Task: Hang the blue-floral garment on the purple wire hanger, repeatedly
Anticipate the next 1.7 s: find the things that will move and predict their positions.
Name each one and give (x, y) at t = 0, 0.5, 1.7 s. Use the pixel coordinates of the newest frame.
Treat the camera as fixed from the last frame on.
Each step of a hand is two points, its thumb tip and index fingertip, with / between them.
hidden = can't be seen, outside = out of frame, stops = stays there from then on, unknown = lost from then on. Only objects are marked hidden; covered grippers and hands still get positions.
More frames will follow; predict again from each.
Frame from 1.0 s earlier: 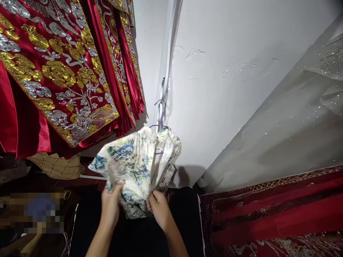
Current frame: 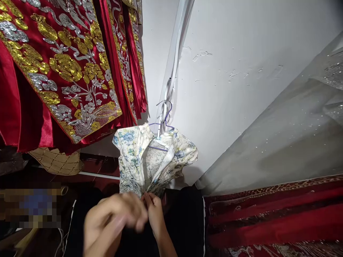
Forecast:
left hand: (124, 196)/(128, 192) (151, 195)/(152, 198) (98, 141)/(101, 141)
right hand: (146, 191)/(142, 202) (151, 189)/(149, 200) (155, 180)/(154, 192)

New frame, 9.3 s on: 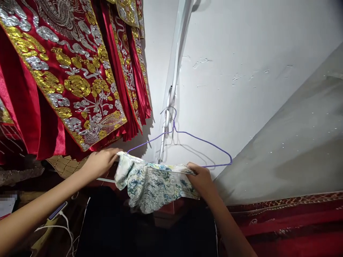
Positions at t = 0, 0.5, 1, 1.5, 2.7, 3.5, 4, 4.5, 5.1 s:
blue-floral white garment: (153, 183) (151, 186) (173, 180) (169, 175) (131, 210) (155, 166) (163, 170) (157, 159) (162, 165)
purple wire hanger: (175, 146) (172, 147) (168, 138) (167, 138) (124, 195) (154, 128) (160, 138) stops
left hand: (119, 153)/(123, 152) (142, 144)/(146, 138) (136, 135)/(136, 131) (129, 149)/(129, 144) (112, 199)/(109, 208) (159, 176)/(161, 165) (161, 192)/(165, 191) (170, 177)/(162, 173) (161, 152)/(156, 152)
right hand: (187, 172)/(190, 177) (194, 179)/(190, 159) (204, 154)/(206, 166) (224, 160)/(206, 161) (183, 187)/(181, 172) (212, 133)/(207, 133) (217, 184)/(217, 182) (161, 186)/(158, 187) (173, 178)/(172, 172)

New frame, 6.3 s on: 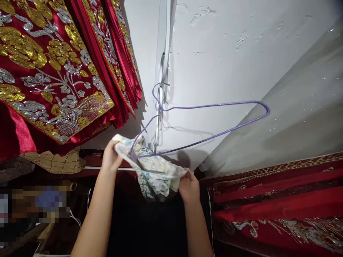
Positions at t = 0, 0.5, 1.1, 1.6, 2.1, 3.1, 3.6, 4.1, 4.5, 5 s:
blue-floral white garment: (153, 171) (148, 182) (159, 198) (146, 162) (153, 162) (173, 158) (163, 156) (162, 151) (125, 201) (108, 191)
purple wire hanger: (180, 127) (180, 127) (180, 127) (180, 127) (164, 127) (156, 119) (156, 118) (126, 118) (135, 155) (120, 158)
left hand: (121, 141)/(122, 142) (166, 201)/(162, 201) (148, 192)/(138, 197) (113, 154)/(114, 155) (132, 132)/(140, 123) (137, 122)/(140, 123) (129, 123)/(127, 125) (124, 115)/(137, 122) (133, 169)/(128, 178) (107, 156)/(96, 171)
right hand: (186, 168)/(184, 169) (154, 167)/(153, 179) (169, 193)/(166, 190) (171, 142)/(171, 146) (178, 153)/(174, 149) unknown

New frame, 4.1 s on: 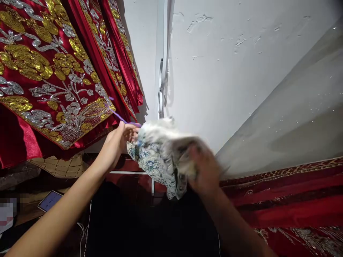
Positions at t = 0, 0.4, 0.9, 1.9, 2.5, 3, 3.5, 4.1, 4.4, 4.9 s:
blue-floral white garment: (163, 156) (126, 207) (110, 196) (159, 161) (166, 161) (165, 156) (150, 156) (159, 153) stops
purple wire hanger: (128, 124) (132, 163) (119, 165) (156, 132) (163, 130) stops
left hand: (125, 121)/(138, 127) (134, 174)/(130, 184) (109, 161)/(98, 176) (100, 134)/(124, 132) (138, 157)/(141, 152) (150, 160)/(149, 163) (153, 172)/(155, 171) (141, 177)/(153, 175) (144, 177)/(157, 179) (154, 178)/(151, 173)

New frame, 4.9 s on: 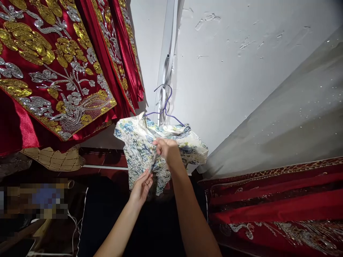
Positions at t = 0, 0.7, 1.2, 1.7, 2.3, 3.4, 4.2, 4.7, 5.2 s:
blue-floral white garment: (156, 150) (160, 151) (161, 153) (156, 153) (151, 152) (158, 167) (160, 177) (152, 168) (157, 169)
purple wire hanger: (163, 120) (163, 120) (163, 120) (163, 120) (163, 120) (163, 120) (163, 120) (163, 120) (179, 129)
left hand: (151, 174)/(148, 169) (133, 130)/(161, 133) (166, 134)/(168, 136) (166, 130)/(163, 135) (110, 132)/(113, 134) (140, 156)/(141, 161) (148, 178)/(143, 181) (125, 180)/(113, 182) (130, 139)/(127, 144)
right hand: (156, 139)/(153, 147) (171, 131)/(168, 140) (172, 137)/(168, 148) (163, 135)/(162, 145) (158, 168)/(160, 179) (162, 190)/(164, 197) (167, 158)/(163, 150) (183, 147)/(189, 153) (183, 149)/(193, 156)

